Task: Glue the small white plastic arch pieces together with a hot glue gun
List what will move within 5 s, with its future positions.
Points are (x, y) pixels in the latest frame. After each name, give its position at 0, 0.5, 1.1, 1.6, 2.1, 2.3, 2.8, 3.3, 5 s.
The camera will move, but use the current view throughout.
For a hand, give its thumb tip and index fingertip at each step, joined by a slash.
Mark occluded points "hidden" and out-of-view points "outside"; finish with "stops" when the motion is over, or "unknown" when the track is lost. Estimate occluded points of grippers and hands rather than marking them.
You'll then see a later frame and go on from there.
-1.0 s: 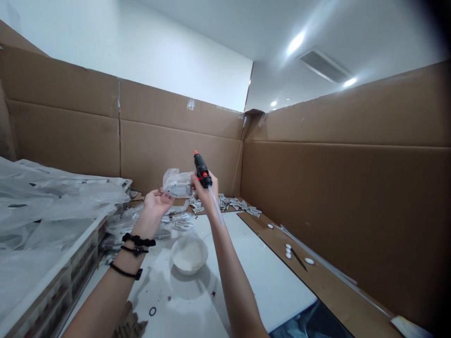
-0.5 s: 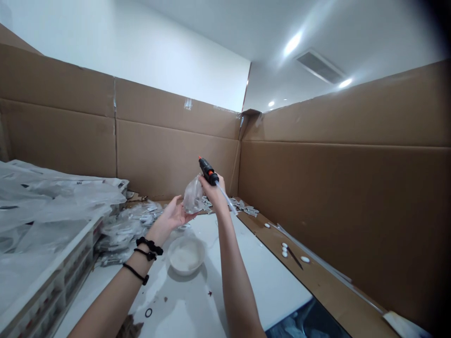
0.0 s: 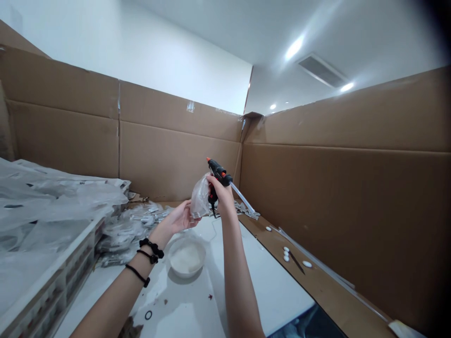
black and orange hot glue gun: (218, 173) (216, 175) (207, 170) (214, 168) (259, 170) (263, 171) (259, 170) (244, 168) (183, 183)
small translucent plastic bag: (200, 197) (189, 192) (190, 171) (174, 164) hidden hidden hidden hidden hidden
white plastic arch piece: (197, 208) (188, 209) (179, 204) (154, 200) (128, 196) hidden hidden hidden (162, 193)
left hand: (195, 203)/(199, 206) (193, 208)/(193, 208) (181, 202)/(177, 197) (168, 178)/(161, 185) (137, 169)/(146, 167) (187, 234)/(188, 229) (191, 246)/(191, 241) (190, 243)/(192, 242) (147, 173)/(154, 178)
right hand: (208, 176)/(209, 179) (205, 173)/(204, 176) (199, 176)/(202, 179) (201, 171)/(202, 171) (247, 165)/(241, 172) (250, 165)/(244, 173) (245, 166)/(243, 173) (231, 166)/(229, 172) (175, 193)/(175, 197)

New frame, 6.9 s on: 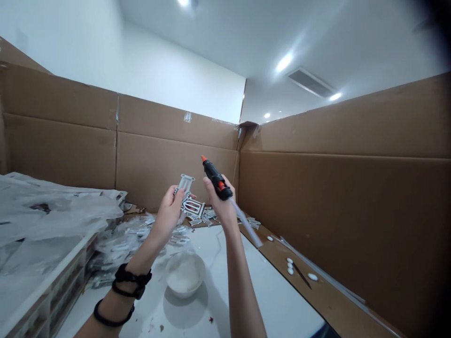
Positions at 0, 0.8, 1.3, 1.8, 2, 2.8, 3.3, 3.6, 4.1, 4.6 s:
black and orange hot glue gun: (217, 180) (209, 186) (209, 186) (209, 186) (209, 186) (209, 186) (205, 190) (211, 200) (207, 190) (206, 190)
white plastic arch piece: (184, 187) (177, 183) (178, 183) (178, 183) (178, 183) (176, 182) (172, 179) (167, 181) (172, 188) (177, 190)
white plastic arch piece: (193, 207) (186, 207) (187, 207) (187, 208) (188, 208) (177, 220) (169, 214) (159, 212) (160, 217) (164, 219)
left hand: (187, 187)/(189, 193) (177, 184)/(181, 187) (178, 185)/(182, 187) (178, 185)/(182, 187) (179, 185)/(182, 187) (177, 185)/(180, 186) (171, 181)/(170, 183) (163, 178)/(163, 180) (172, 183)/(175, 181) (176, 185)/(180, 184)
right hand: (205, 179)/(208, 187) (205, 183)/(203, 195) (206, 182)/(208, 198) (206, 182)/(210, 201) (206, 182)/(210, 201) (205, 183)/(210, 200) (202, 187)/(209, 205) (205, 199)/(214, 213) (204, 186)/(203, 197) (201, 189)/(206, 201)

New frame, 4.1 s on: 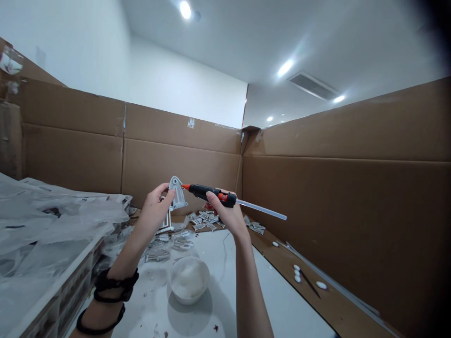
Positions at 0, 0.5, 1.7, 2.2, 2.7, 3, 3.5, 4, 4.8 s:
black and orange hot glue gun: (211, 194) (209, 195) (210, 195) (218, 189) (210, 188) (219, 187) (227, 210) (218, 222) (200, 205)
white plastic arch piece: (177, 192) (181, 194) (183, 194) (179, 191) (183, 194) (193, 192) (219, 219) hidden hidden
white plastic arch piece: (165, 222) (168, 224) (171, 225) (170, 222) (172, 221) (173, 224) (176, 268) (174, 263) (170, 240)
left hand: (176, 188)/(180, 186) (181, 190)/(184, 189) (181, 190)/(184, 188) (177, 188)/(176, 189) (183, 193)/(180, 194) (191, 197)/(189, 195) (195, 264)/(195, 260) (193, 258)/(191, 258) (196, 221)/(196, 223)
right hand: (208, 191)/(207, 202) (205, 194)/(210, 206) (205, 193)/(215, 206) (208, 188)/(219, 202) (199, 196)/(198, 200) (206, 195)/(206, 196) (219, 214)/(219, 213) (211, 218)/(211, 220) (198, 215)/(202, 218)

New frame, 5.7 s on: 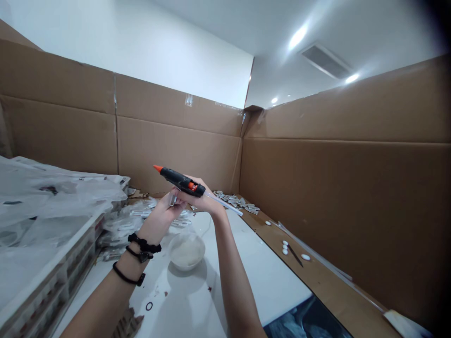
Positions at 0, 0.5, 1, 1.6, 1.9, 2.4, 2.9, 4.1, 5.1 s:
black and orange hot glue gun: (182, 182) (225, 162) (208, 168) (202, 167) (213, 165) (203, 173) (202, 173) (205, 172) (225, 165)
white plastic arch piece: (174, 199) (200, 171) (190, 177) (186, 177) (176, 168) (169, 166) (170, 167) (173, 166) (173, 165)
right hand: (176, 193)/(177, 192) (212, 163)/(209, 167) (202, 173)/(203, 177) (197, 176)/(199, 178) (201, 164)/(207, 173) (194, 172)/(197, 183) (193, 172)/(198, 184) (198, 172)/(203, 185) (217, 161)/(215, 173)

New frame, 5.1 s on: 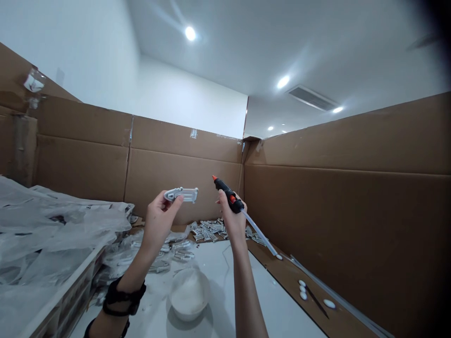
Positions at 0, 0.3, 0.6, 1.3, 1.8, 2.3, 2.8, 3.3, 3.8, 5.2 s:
black and orange hot glue gun: (229, 195) (218, 201) (207, 205) (207, 204) (209, 206) (214, 197) (215, 198) (224, 222) (230, 235) (206, 199)
white plastic arch piece: (181, 195) (178, 196) (178, 197) (180, 198) (181, 199) (184, 200) (191, 201) hidden hidden hidden
small translucent plastic bag: hidden hidden hidden hidden hidden hidden hidden hidden (170, 254) (181, 201)
left hand: (182, 196)/(180, 198) (180, 194)/(180, 195) (181, 195)/(179, 198) (183, 196)/(180, 201) (184, 198)/(180, 202) (185, 200)/(181, 205) (191, 204)/(191, 207) (163, 263)/(161, 252) (172, 256)/(165, 254) (187, 204)/(171, 187)
right hand: (221, 192)/(220, 203) (211, 199)/(209, 211) (202, 204)/(204, 217) (200, 204)/(205, 217) (201, 204)/(206, 215) (200, 202)/(199, 206) (201, 207)/(203, 209) unknown

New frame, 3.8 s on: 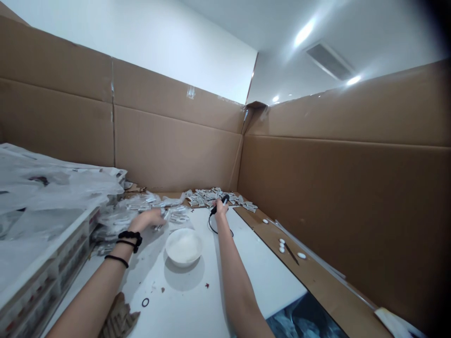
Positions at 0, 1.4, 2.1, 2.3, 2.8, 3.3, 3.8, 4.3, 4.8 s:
black and orange hot glue gun: (223, 202) (203, 164) (217, 164) (224, 160) (250, 162) (253, 163) (253, 161) (252, 161) (235, 160)
small translucent plastic bag: (165, 217) (174, 165) (203, 192) (205, 190) (214, 182) (135, 132) hidden hidden hidden
pair of white plastic arch pieces: hidden (174, 169) (204, 203) (202, 205) (169, 204) (113, 186) (126, 195) (175, 244) (173, 228)
left hand: (167, 218)/(160, 216) (181, 168)/(162, 148) (197, 194)/(204, 193) (199, 198)/(199, 195) (179, 181)/(182, 190) (115, 160)/(118, 161) (145, 162)/(154, 167) (188, 238)/(186, 234) (192, 215)/(190, 216)
right hand: (217, 193)/(216, 195) (192, 165)/(196, 175) (210, 166)/(213, 172) (215, 161)/(218, 167) (234, 159)/(236, 161) (240, 157)/(239, 164) (241, 156)/(238, 164) (240, 157)/(234, 165) (222, 160)/(221, 164)

